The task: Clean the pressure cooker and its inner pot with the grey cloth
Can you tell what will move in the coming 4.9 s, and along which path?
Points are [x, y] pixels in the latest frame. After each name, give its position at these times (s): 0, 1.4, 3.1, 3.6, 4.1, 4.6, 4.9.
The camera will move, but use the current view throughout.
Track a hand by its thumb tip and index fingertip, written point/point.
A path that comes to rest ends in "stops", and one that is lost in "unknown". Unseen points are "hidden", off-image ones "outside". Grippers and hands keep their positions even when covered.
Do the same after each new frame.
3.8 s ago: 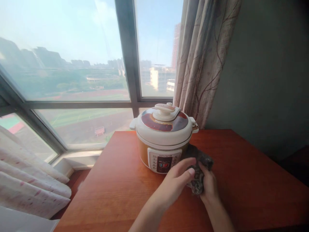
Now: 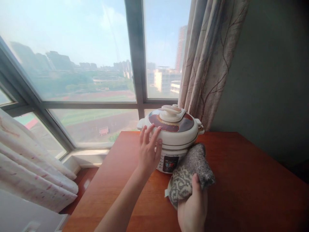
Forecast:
grey cloth: [190, 175] [171, 141] hidden hidden [139, 126] [139, 128] [139, 129]
right hand: [194, 175]/[194, 167] [156, 165]/[150, 148] [164, 108]/[165, 104] [164, 109]/[164, 106] [165, 110]/[165, 104] [166, 112]/[165, 105] [164, 114]/[164, 107]

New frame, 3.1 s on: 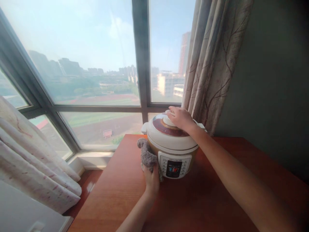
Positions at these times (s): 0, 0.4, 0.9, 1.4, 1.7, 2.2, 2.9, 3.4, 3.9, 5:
grey cloth: hidden hidden [143, 129] [143, 131] [143, 132] [142, 133] [143, 134] stops
pressure cooker lid: [171, 129] [172, 128] [172, 128] [172, 130] [173, 129] [181, 116] [218, 147] [240, 165] [236, 172] [233, 174]
right hand: [168, 112]/[168, 108] [168, 113]/[168, 109] [169, 114]/[168, 108] [169, 115]/[169, 109] [168, 117]/[168, 111] [178, 102]/[181, 94] unknown

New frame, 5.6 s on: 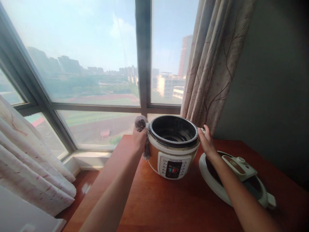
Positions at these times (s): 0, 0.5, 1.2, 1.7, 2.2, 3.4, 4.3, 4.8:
grey cloth: [143, 132] [145, 126] [144, 120] [153, 117] [149, 108] [141, 203] [145, 183] [145, 178]
white and gold pressure cooker body: [172, 154] [172, 144] [174, 132] stops
black-lined inner pot: [173, 130] [173, 130] [173, 130] [174, 122] [177, 113] [195, 219] [188, 189] [188, 187]
left hand: [147, 128]/[145, 125] [150, 122]/[147, 118] [148, 113]/[147, 112] [156, 120]/[155, 114] [154, 106]/[151, 104] [152, 182]/[153, 167] [154, 164]/[154, 157] [154, 160]/[153, 154]
right hand: [199, 127]/[204, 124] [195, 121]/[199, 120] [194, 121]/[194, 117] [190, 124]/[190, 124] [193, 109]/[190, 107] [218, 192]/[212, 174] [204, 169]/[202, 160] [203, 167]/[201, 159]

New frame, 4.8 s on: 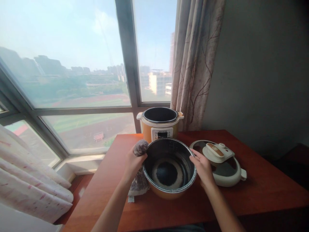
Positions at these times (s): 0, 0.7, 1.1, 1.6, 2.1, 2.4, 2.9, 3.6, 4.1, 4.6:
grey cloth: [139, 171] [139, 170] [138, 170] [137, 169] [136, 168] [138, 158] [154, 183] [173, 149] [167, 156] [162, 154]
black-lined inner pot: [169, 168] [168, 168] [167, 167] [165, 164] [165, 165] [166, 168] [165, 162] [167, 174] stops
left hand: [146, 154]/[145, 149] [146, 152]/[145, 146] [146, 151]/[144, 146] [143, 150]/[142, 146] [141, 150]/[141, 147] [141, 156]/[142, 146] [186, 206]/[188, 186] [174, 141]/[174, 135] [165, 143]/[166, 138] [164, 143]/[165, 137]
right hand: [189, 155]/[188, 148] [189, 155]/[188, 149] [188, 154]/[187, 148] [185, 152]/[183, 147] [185, 152]/[182, 148] [185, 153]/[182, 150] [185, 153]/[183, 150] [186, 153]/[182, 150] [193, 146]/[192, 144] [167, 149]/[164, 141]

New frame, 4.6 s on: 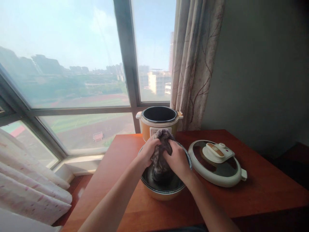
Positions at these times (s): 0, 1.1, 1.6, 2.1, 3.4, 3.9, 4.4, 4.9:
grey cloth: [162, 155] hidden [190, 171] [191, 181] [174, 197] [169, 190] [177, 190] [176, 186]
black-lined inner pot: [165, 175] [165, 175] [165, 175] [165, 175] [165, 175] [165, 167] [164, 169] [162, 168]

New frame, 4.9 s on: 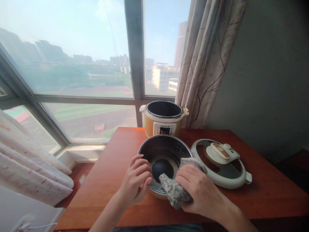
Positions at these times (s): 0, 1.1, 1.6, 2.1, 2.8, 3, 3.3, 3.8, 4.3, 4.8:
grey cloth: [179, 184] [177, 185] [173, 185] [171, 189] [175, 186] [172, 188] [171, 189] [179, 183] [175, 186] [178, 187]
left hand: [150, 178]/[153, 184] [140, 163]/[139, 179] [152, 183]/[157, 188] [149, 169]/[146, 183] [155, 189]/[160, 194] [153, 184]/[153, 194] [147, 175]/[148, 187] [144, 171]/[144, 180] [153, 186]/[156, 192] [141, 163]/[139, 177]
right hand: [183, 199]/[178, 190] [185, 198]/[177, 187] [168, 193]/[169, 189] [173, 199]/[167, 189] [173, 194]/[169, 185] [168, 195]/[164, 186] [172, 199]/[167, 188] [184, 196]/[176, 186] [165, 195]/[163, 189] [185, 198]/[176, 190]

